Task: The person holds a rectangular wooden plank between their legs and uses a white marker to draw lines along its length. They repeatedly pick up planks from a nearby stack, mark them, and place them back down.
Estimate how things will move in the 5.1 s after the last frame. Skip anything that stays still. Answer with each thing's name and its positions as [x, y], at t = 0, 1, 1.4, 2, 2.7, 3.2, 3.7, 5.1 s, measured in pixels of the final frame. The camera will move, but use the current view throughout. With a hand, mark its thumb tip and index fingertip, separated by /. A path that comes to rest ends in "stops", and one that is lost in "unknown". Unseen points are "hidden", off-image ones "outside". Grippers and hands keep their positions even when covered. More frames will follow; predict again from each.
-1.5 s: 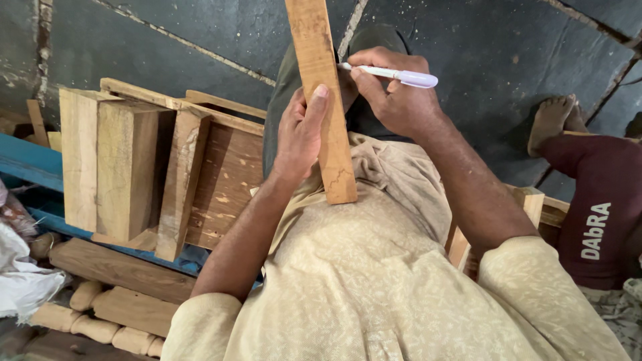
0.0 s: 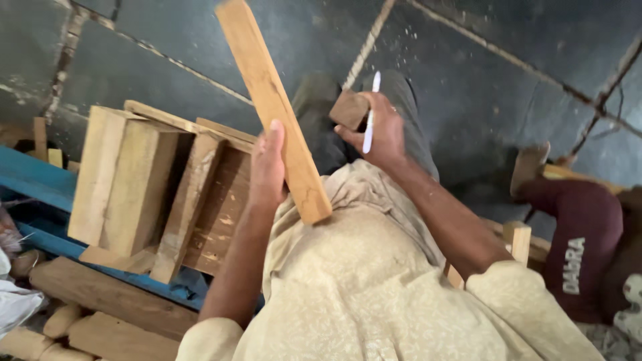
long flat wooden plank: [273, 108] [277, 17] [296, 25] [315, 83] [334, 93] [339, 99] [341, 99] [355, 86]
thick square wooden post: [349, 110] [334, 82] [330, 50] [355, 107] [359, 113] [363, 112] [364, 113] [384, 111]
white marker pen: [372, 112] [409, 89] [371, 74] [376, 110] [372, 114] [377, 112] [377, 114] [406, 102]
left hand: [275, 126]/[293, 131] [285, 63]/[325, 53] [291, 62]/[314, 54] [312, 100]/[329, 110] [331, 108]/[341, 109] [338, 106]/[347, 111] [341, 110]/[345, 109] [354, 135]/[358, 123]
right hand: [338, 129]/[361, 95] [364, 98]/[373, 64] [326, 101]/[353, 44] [335, 119]/[367, 87] [343, 121]/[363, 94] [344, 120]/[367, 94] [346, 122]/[368, 96] [358, 115]/[388, 93]

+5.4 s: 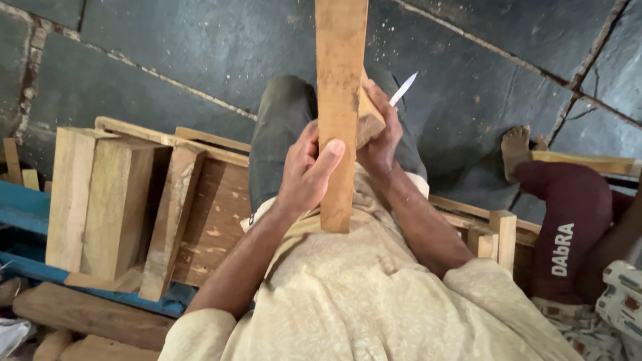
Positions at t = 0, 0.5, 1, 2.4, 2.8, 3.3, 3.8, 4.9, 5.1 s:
long flat wooden plank: [339, 95] [340, 106] [343, 102] [346, 84] [334, 95] [325, 100] [324, 101] [328, 108] [328, 114]
thick square wooden post: [369, 116] [371, 113] [374, 111] [379, 103] [362, 115] [350, 118] [349, 121] [346, 127] [346, 127]
white marker pen: [389, 104] [388, 102] [387, 105] [391, 104] [375, 115] [363, 118] [365, 125] [388, 137] [388, 135]
left hand: [337, 143]/[340, 123] [340, 138]/[340, 117] [345, 133]/[343, 114] [348, 142]/[346, 119] [336, 134]/[335, 120] [325, 126]/[329, 117] stops
right hand: [342, 116]/[373, 91] [341, 115]/[373, 88] [341, 113]/[374, 88] [345, 117]/[376, 95] [335, 124]/[362, 97] [329, 129]/[351, 102] [349, 135]/[359, 106] [360, 127]/[363, 119] [360, 127]/[363, 119]

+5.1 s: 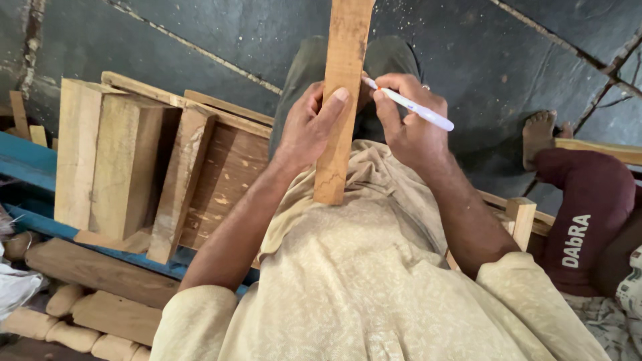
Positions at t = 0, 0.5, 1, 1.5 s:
long flat wooden plank: [343, 78] [343, 80] [341, 75] [340, 65]
white marker pen: [408, 104] [408, 102] [399, 136] [402, 67]
right hand: [377, 93]/[382, 84] [377, 91]/[381, 84] [371, 121]/[372, 114] [371, 68]/[371, 63]

